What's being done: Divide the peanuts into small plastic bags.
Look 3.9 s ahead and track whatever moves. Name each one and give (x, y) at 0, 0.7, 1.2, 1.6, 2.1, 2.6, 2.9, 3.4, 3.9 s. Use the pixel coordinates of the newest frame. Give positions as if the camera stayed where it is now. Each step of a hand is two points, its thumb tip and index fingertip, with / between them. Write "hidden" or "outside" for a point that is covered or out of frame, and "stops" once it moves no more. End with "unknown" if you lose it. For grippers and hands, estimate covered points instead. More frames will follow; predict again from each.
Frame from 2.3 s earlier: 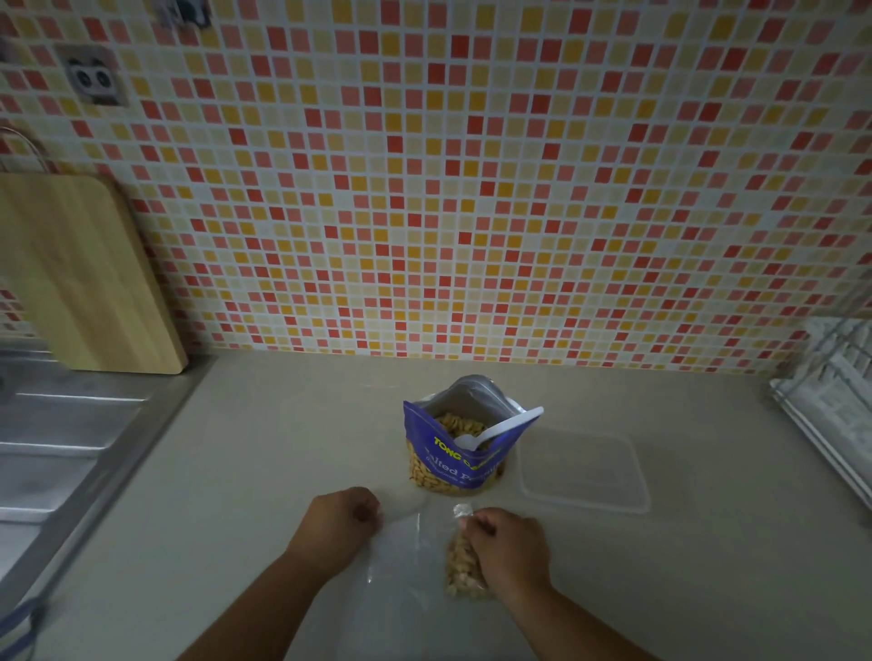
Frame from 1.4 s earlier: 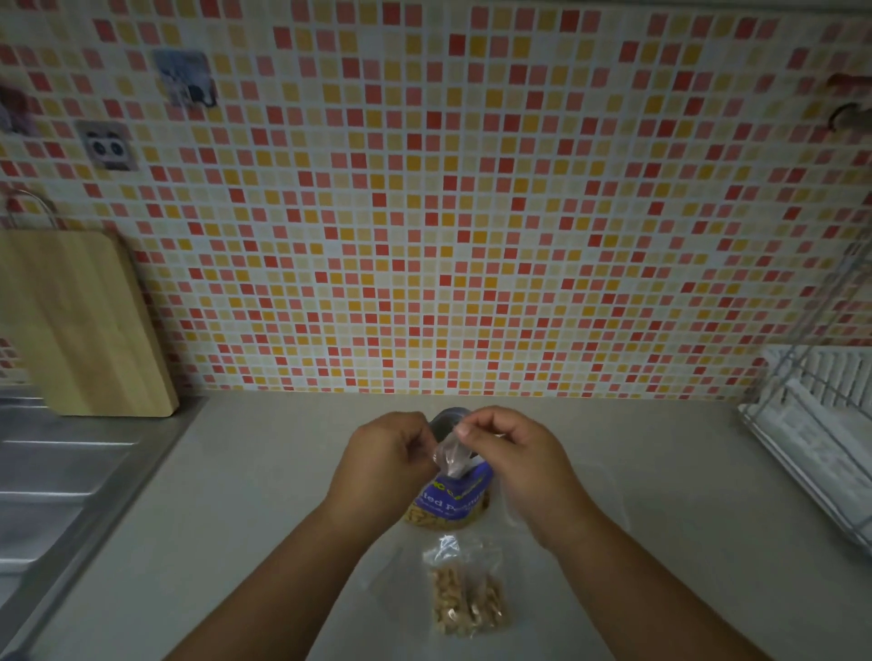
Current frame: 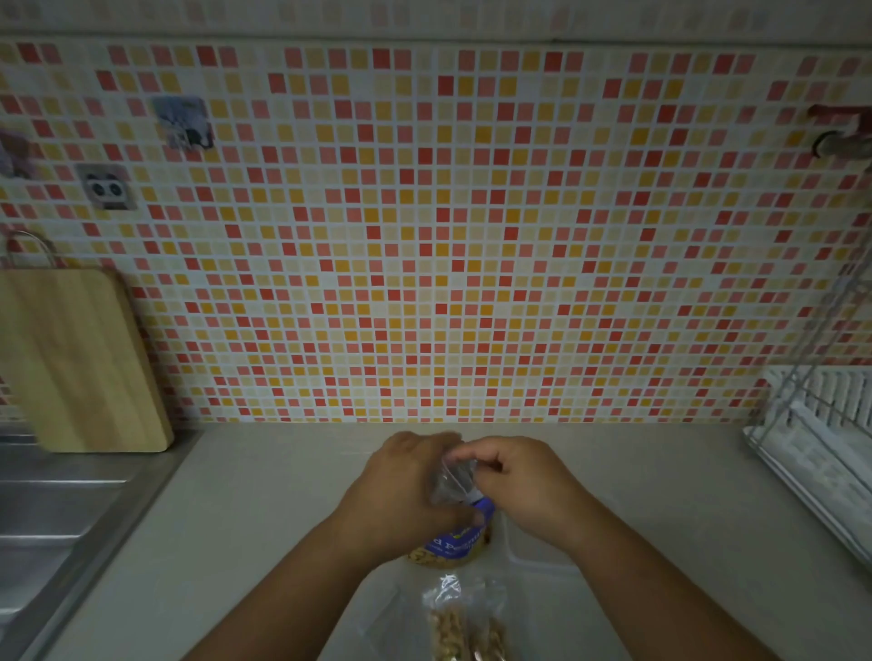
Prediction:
white plastic spoon: hidden (471, 498) (465, 484) (464, 485) (463, 487) (499, 452) (495, 450) (467, 391) hidden
small clear zip bag: (456, 484) (425, 471) (413, 463) (414, 458) (408, 452) (422, 463) (434, 460) (418, 432) (415, 456)
left hand: (483, 507)/(474, 427) (447, 477)/(444, 450) (438, 459)/(421, 436) (430, 453)/(423, 453) (422, 444)/(419, 444) (439, 474)/(430, 427) (450, 474)/(440, 428) (437, 428)/(429, 410) (432, 445)/(428, 447)
right hand: (477, 465)/(439, 451) (473, 460)/(468, 456) (482, 459)/(477, 443) (446, 496)/(459, 473) (484, 471)/(494, 487) (542, 439)/(530, 445) (532, 427)/(525, 437) (495, 365)/(474, 361) (447, 492)/(447, 473)

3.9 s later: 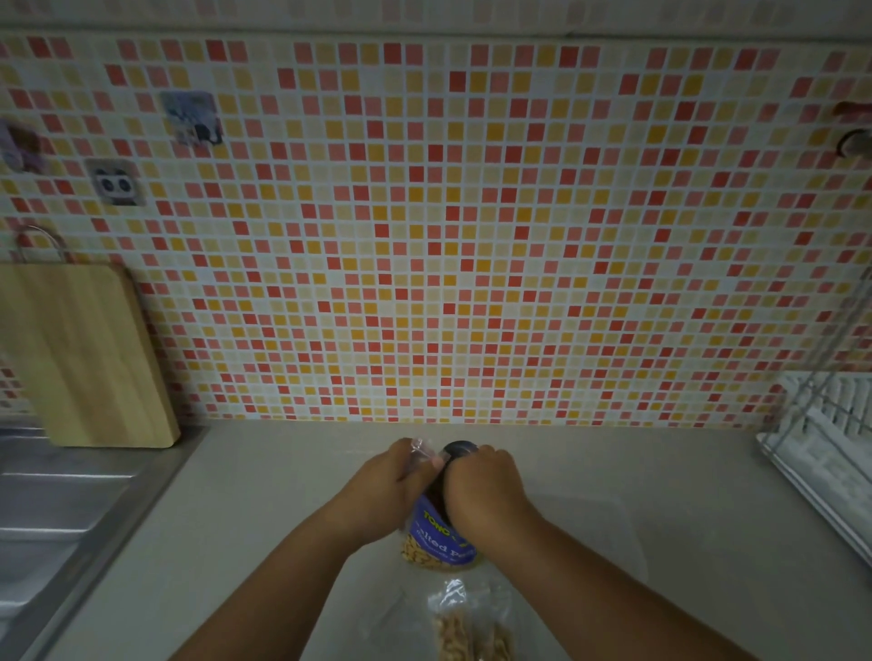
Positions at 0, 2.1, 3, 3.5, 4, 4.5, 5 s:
white plastic spoon: hidden (465, 440) (489, 475) (502, 495) stops
small clear zip bag: (421, 459) (452, 458) (428, 493) (441, 615) (417, 639) stops
small clear zip bag: (394, 623) (394, 623) (394, 623) (394, 623) (342, 629) (413, 612) (453, 566)
left hand: (439, 448)/(435, 450) (471, 459)/(460, 426) (397, 439)/(451, 430) (388, 575)/(371, 567) (326, 598)/(334, 579) (407, 602)/(385, 603) (470, 589)/(449, 562)
right hand: (453, 496)/(454, 477) (480, 408)/(481, 417) (442, 443)/(431, 466) (444, 578)/(447, 600) (421, 595)/(424, 609) (410, 595)/(403, 580) (459, 555)/(449, 570)

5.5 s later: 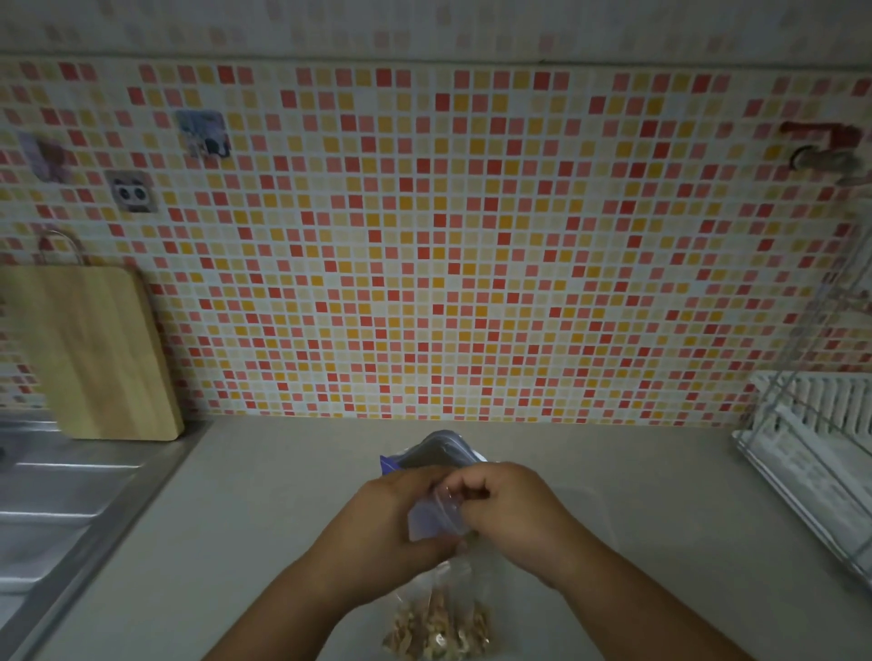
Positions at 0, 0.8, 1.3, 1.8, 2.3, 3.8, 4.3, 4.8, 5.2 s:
white plastic spoon: hidden hidden (450, 484) (450, 493) (437, 489) (445, 436) (456, 439) (453, 458) (450, 470)
small clear zip bag: (436, 515) (403, 450) (398, 448) (396, 445) (401, 443) (430, 451) (395, 429) (398, 442) (389, 437)
left hand: (473, 537)/(480, 484) (420, 453)/(417, 426) (418, 444)/(417, 438) (413, 438)/(412, 433) (414, 435)/(416, 434) (447, 456)/(438, 419) (413, 419)/(413, 406) (411, 432)/(413, 427) (399, 421)/(405, 417)
right hand: (457, 496)/(426, 492) (461, 465)/(460, 451) (460, 461)/(459, 435) (457, 481)/(461, 455) (430, 487)/(458, 451) (460, 409)/(460, 420) (471, 422)/(471, 407) (437, 482)/(452, 459) (486, 470)/(487, 462)

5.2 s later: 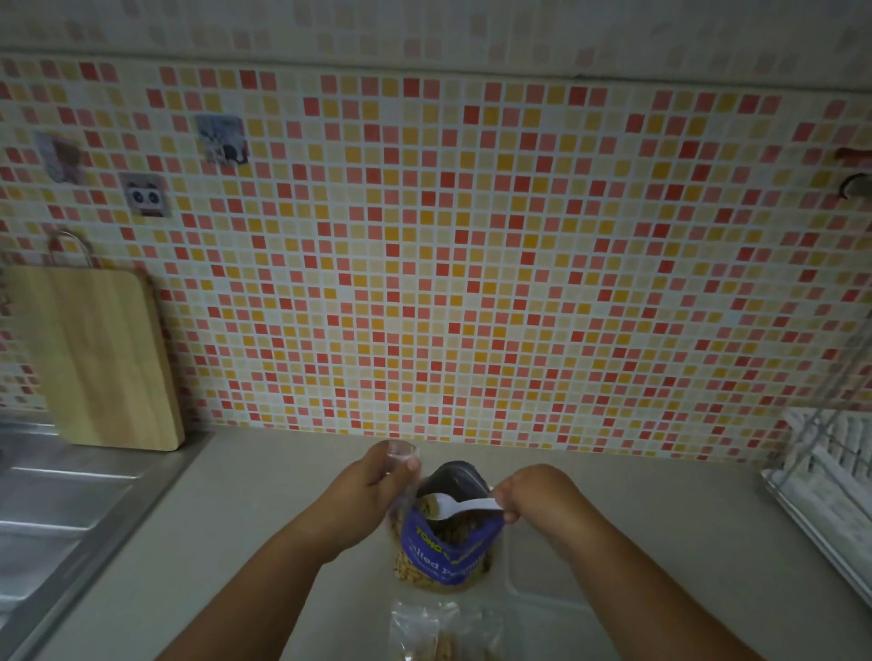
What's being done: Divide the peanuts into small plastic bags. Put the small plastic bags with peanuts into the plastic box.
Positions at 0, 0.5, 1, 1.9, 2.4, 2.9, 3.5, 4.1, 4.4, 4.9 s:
white plastic spoon: (463, 506) (497, 456) (449, 448) hidden hidden hidden (483, 513) stops
small clear zip bag: (410, 634) (410, 634) (410, 634) (410, 634) (410, 634) (410, 634) (410, 634) outside outside (439, 558)
small clear zip bag: (401, 470) (416, 477) (435, 465) (494, 520) (528, 543) (551, 587) (535, 558) (354, 646) (360, 658) outside
left hand: (413, 453)/(418, 447) (437, 480)/(430, 434) (453, 464)/(450, 439) (459, 440)/(470, 451) (480, 457)/(488, 460) (536, 464)/(521, 468) (480, 432)/(485, 454) (342, 597)/(348, 612) (340, 604)/(344, 611) (385, 501)/(390, 493)
right hand: (503, 509)/(502, 498) (562, 454)/(537, 424) (467, 418)/(455, 405) (507, 447)/(499, 459) (538, 455)/(541, 459) (519, 458)/(523, 482) (543, 426)/(548, 458) (434, 602)/(452, 612) (428, 625)/(436, 634) (476, 536)/(475, 561)

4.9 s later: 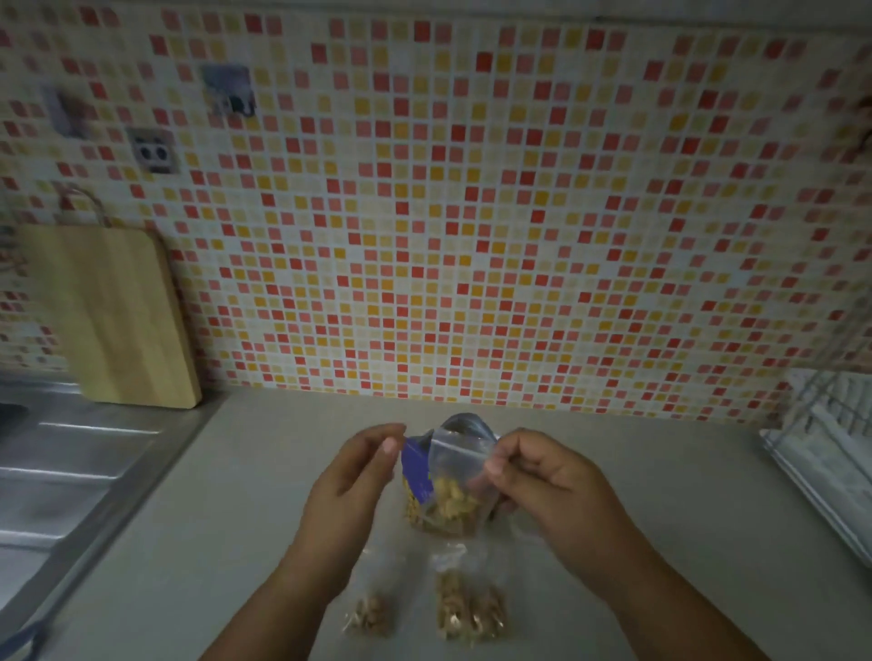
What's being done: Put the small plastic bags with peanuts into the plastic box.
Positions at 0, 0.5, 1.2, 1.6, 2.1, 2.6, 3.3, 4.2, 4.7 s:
small clear zip bag: (455, 484) (537, 425) (515, 446) (490, 444) (473, 449) (401, 590) (400, 605) stops
small clear zip bag: (454, 596) (454, 596) (454, 596) (454, 596) (454, 596) (457, 592) (461, 514) (526, 484) (498, 464)
left hand: (401, 439)/(405, 433) (509, 376)/(522, 372) (502, 376)/(503, 366) (473, 379)/(481, 387) (460, 393)/(468, 399) (381, 538)/(387, 550) (433, 478)/(442, 479) (522, 407)/(527, 412) (466, 388)/(472, 409)
right hand: (488, 469)/(488, 487) (562, 382)/(565, 394) (533, 376)/(544, 398) (520, 391)/(521, 392) (497, 403)/(502, 413) (461, 543)/(484, 548) (477, 493)/(476, 512) (530, 409)/(518, 420) (523, 400)/(534, 429)

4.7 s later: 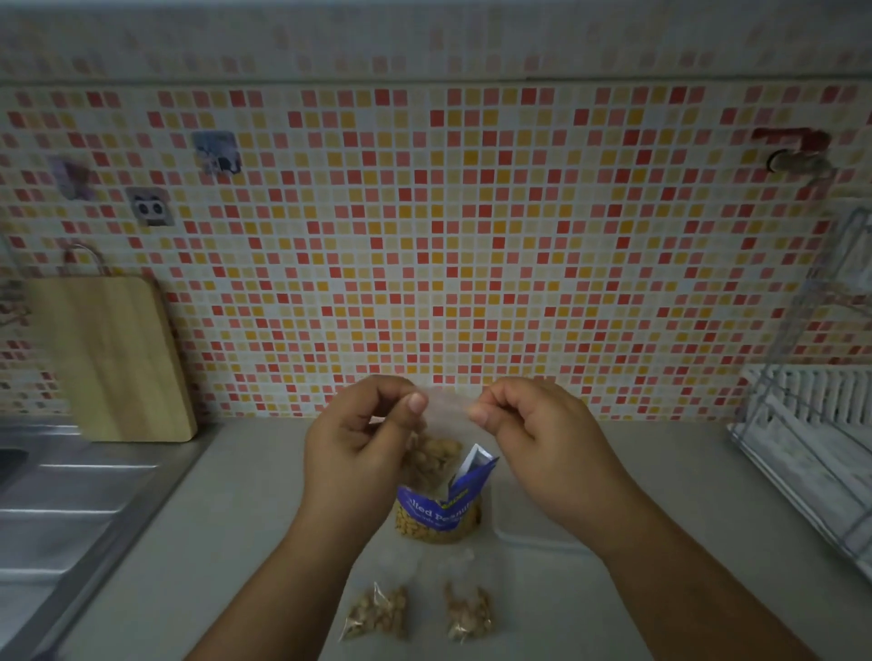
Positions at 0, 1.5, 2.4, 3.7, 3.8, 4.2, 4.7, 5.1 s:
small clear zip bag: (439, 447) (401, 595) stops
small clear zip bag: (469, 605) (442, 473) (450, 471) (434, 596) stops
small clear zip bag: hidden (472, 601) (472, 601) (476, 607) (477, 605) (469, 527) (451, 458) (448, 457)
left hand: (419, 393)/(424, 409) (426, 432)/(432, 438) (451, 426)/(459, 422) (414, 566)/(418, 547) (422, 570)/(419, 546) (447, 497)/(452, 489) (446, 412)/(455, 410) (443, 408)/(448, 412)
right hand: (468, 400)/(475, 422) (462, 449)/(464, 462) (456, 423)/(458, 437) (486, 575)/(495, 585) (490, 578)/(488, 585) (484, 513)/(484, 528) (454, 415)/(455, 420) (459, 410)/(461, 419)

